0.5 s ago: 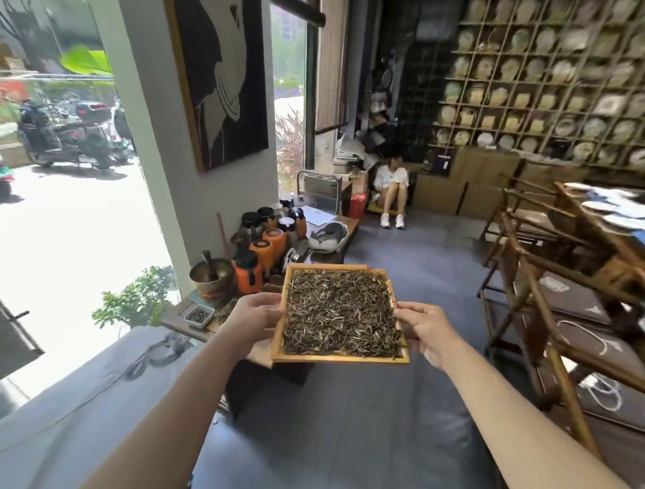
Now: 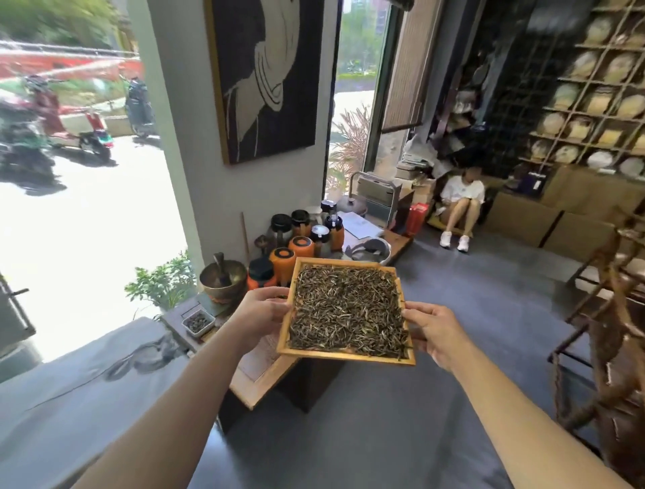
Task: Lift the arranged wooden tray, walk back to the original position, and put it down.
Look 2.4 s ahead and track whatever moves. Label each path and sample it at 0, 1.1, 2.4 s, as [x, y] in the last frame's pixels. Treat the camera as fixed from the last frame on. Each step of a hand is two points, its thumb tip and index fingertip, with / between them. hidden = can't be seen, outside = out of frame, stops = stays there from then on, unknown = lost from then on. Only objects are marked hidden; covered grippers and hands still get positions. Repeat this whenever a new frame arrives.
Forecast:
wooden tray of tea leaves: [346, 311] [259, 293] [258, 354]
left hand: [293, 309]/[296, 300] [230, 320]/[219, 311] [237, 383]/[231, 372]
right hand: [403, 315]/[396, 309] [288, 275]/[282, 273] [283, 335]/[278, 333]

